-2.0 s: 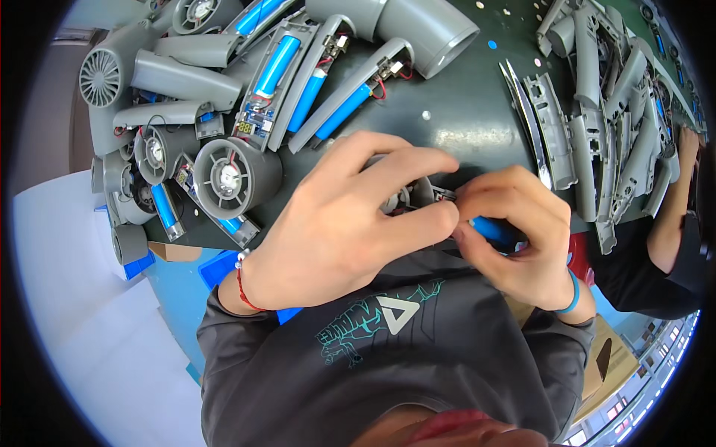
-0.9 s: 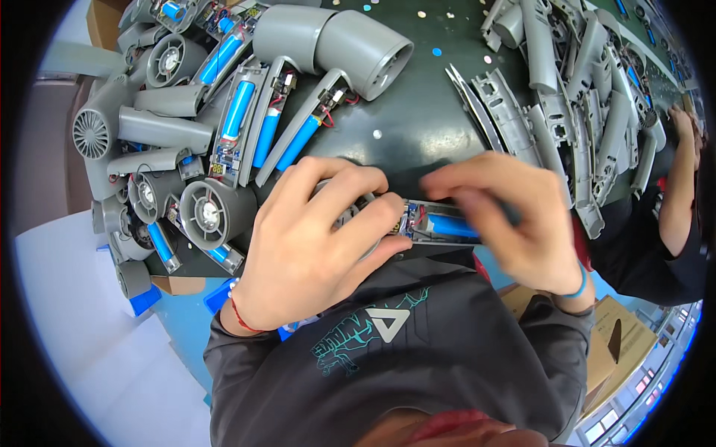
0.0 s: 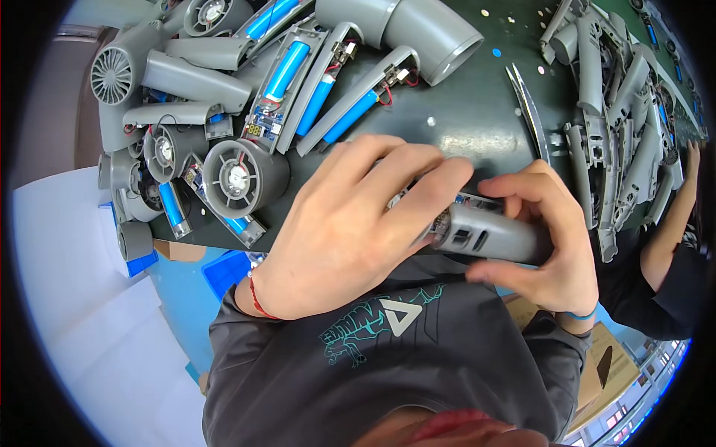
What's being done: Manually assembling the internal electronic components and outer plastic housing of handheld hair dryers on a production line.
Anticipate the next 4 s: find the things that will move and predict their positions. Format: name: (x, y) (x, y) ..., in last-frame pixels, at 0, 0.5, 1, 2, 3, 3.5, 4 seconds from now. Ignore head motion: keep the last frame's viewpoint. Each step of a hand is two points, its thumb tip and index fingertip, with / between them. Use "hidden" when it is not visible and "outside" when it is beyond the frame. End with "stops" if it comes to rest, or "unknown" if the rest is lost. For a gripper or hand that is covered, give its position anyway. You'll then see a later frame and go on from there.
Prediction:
grey dryer body with blue battery: (431, 212) (434, 214) (431, 208) (425, 233) (551, 15) hidden hidden
grey slotted handle cover: (490, 235) (483, 226) (476, 217) (470, 242) (611, 59) hidden hidden
left hand: (425, 241)/(459, 169) (438, 254)/(453, 178) (424, 243)/(441, 182) (421, 270)/(429, 216) (478, 270)/(386, 113) (471, 235)/(485, 171) (464, 219)/(480, 174)
right hand: (477, 267)/(487, 198) (471, 261)/(473, 191) (461, 252)/(466, 183) (466, 274)/(488, 229) (617, 30)/(594, 73) outside outside

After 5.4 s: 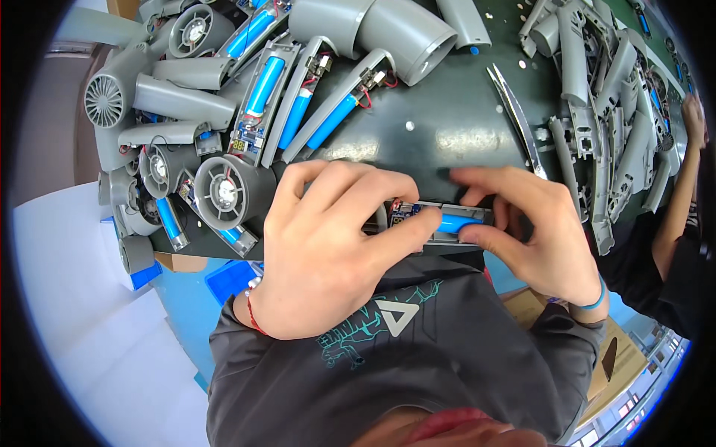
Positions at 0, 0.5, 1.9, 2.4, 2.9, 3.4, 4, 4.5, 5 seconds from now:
grey dryer body with blue battery: (403, 216) (405, 219) (399, 222) (391, 228) (393, 230) (414, 226) (402, 225) (419, 211) (418, 201)
grey slotted handle cover: (573, 58) (573, 58) (573, 58) (573, 58) (573, 58) (573, 58) (573, 58) (573, 58) (602, 42)
left hand: (404, 248)/(428, 217) (408, 250)/(427, 220) (414, 240)/(427, 222) (368, 242)/(408, 161) (373, 234)/(419, 157) (393, 255)/(389, 249) (384, 244)/(406, 236) (385, 244)/(401, 219) (401, 232)/(410, 202)
right hand: (473, 239)/(463, 191) (475, 264)/(469, 241) (514, 259)/(494, 223) (427, 225)/(427, 187) (430, 247)/(420, 234) (440, 242)/(442, 241) (432, 227)/(418, 211) (562, 75)/(578, 41) (589, 82)/(598, 10)

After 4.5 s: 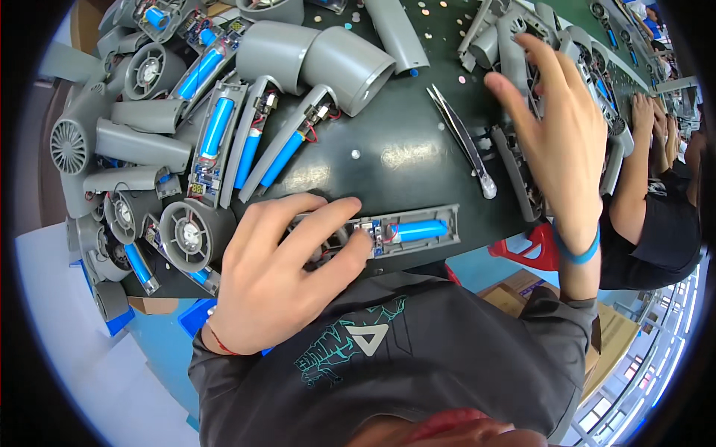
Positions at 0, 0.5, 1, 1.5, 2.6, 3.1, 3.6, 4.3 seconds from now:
grey dryer body with blue battery: (369, 232) (372, 220) (350, 239) (366, 220) (367, 225) (359, 236) (362, 232) (351, 234)
grey slotted handle cover: (512, 56) (534, 46) (397, 230) hidden hidden hidden hidden hidden
grey slotted handle cover: (512, 173) (512, 173) (512, 173) (512, 173) (448, 252) (406, 236) (410, 230) (401, 252)
left hand: (344, 267)/(354, 242) (357, 254)/(360, 225) (343, 265)/(343, 220) (342, 246)/(346, 203) (361, 250)/(348, 198) (355, 254)/(352, 201) (349, 257)/(355, 208) (376, 268)/(341, 233)
right hand: (497, 83)/(511, 48) (522, 87)/(530, 14) (431, 215)/(406, 189) (363, 267)/(364, 245) (468, 250)/(433, 173) (405, 258)/(383, 202) (408, 274)/(399, 207) (406, 280)/(415, 233)

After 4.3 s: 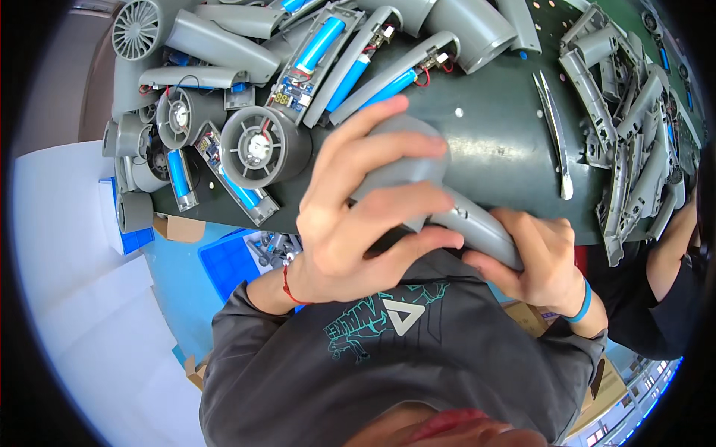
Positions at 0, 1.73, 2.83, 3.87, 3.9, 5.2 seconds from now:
grey slotted handle cover: hidden hidden (235, 154) (303, 92) (303, 93) (584, 174)
grey dryer body with blue battery: hidden hidden (270, 289) (324, 294) (325, 294) (428, 205)
left hand: (445, 239)/(439, 185) (477, 234)/(479, 216) (260, 311)/(257, 273) (311, 310)/(326, 280) (313, 310)/(328, 280) (419, 290)/(338, 156)
right hand: (465, 261)/(491, 214) outside (241, 138)/(247, 135) (312, 102)/(308, 96) (312, 102)/(309, 96) (569, 210)/(579, 158)

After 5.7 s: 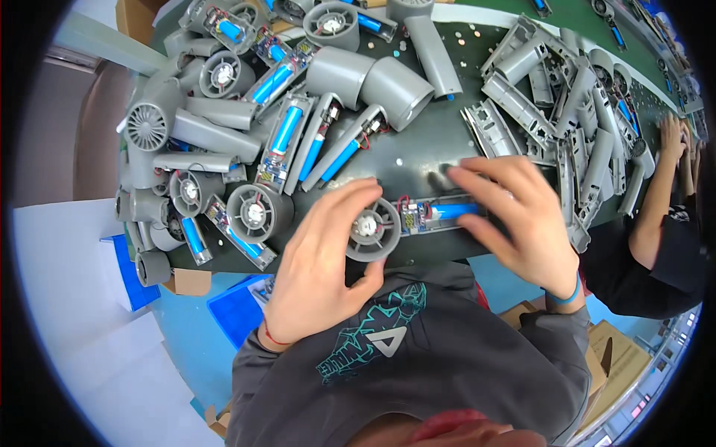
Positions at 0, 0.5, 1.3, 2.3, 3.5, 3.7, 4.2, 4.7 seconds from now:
grey dryer body with blue battery: (403, 220) (409, 220) (415, 231) (418, 230) (408, 225) (408, 231) (418, 227) (408, 224)
left hand: (373, 257)/(375, 191) (418, 241)/(426, 212) (412, 235)/(428, 212) (413, 236)/(429, 211) (394, 252)/(398, 197) (393, 253)/(399, 202) (396, 252)/(403, 227) (393, 255)/(393, 243)
right hand: (475, 216)/(464, 177) (469, 240)/(456, 225) (477, 238)/(486, 215) (473, 241)/(474, 215) (419, 228)/(419, 202) (424, 231)/(417, 218) (436, 247)/(432, 243) (431, 240)/(427, 228)

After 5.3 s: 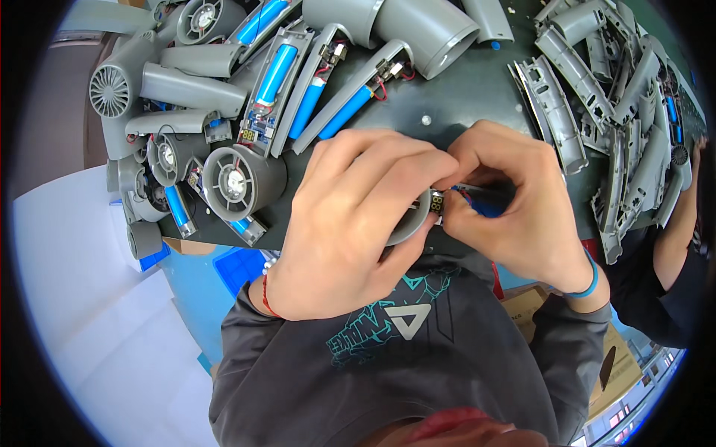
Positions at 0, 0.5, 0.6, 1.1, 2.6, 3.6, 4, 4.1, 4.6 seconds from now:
grey slotted handle cover: (553, 115) (553, 115) (553, 115) (554, 90) (479, 212) (466, 216) (492, 224) (482, 224) (483, 220)
left hand: (408, 214)/(442, 166) (402, 209)/(436, 159) (409, 216)/(437, 156) (409, 231)/(429, 166) (429, 233)/(430, 179) (411, 232)/(425, 186) (442, 247)/(368, 110) (457, 240)/(369, 108) (456, 230)/(351, 110)
right hand: (459, 201)/(450, 186) (461, 190)/(448, 176) (457, 190)/(446, 173) (574, 121)/(575, 93) (466, 248)/(460, 182) (457, 245)/(485, 204) (473, 255)/(481, 220) (466, 252)/(474, 230) (471, 238)/(469, 225)

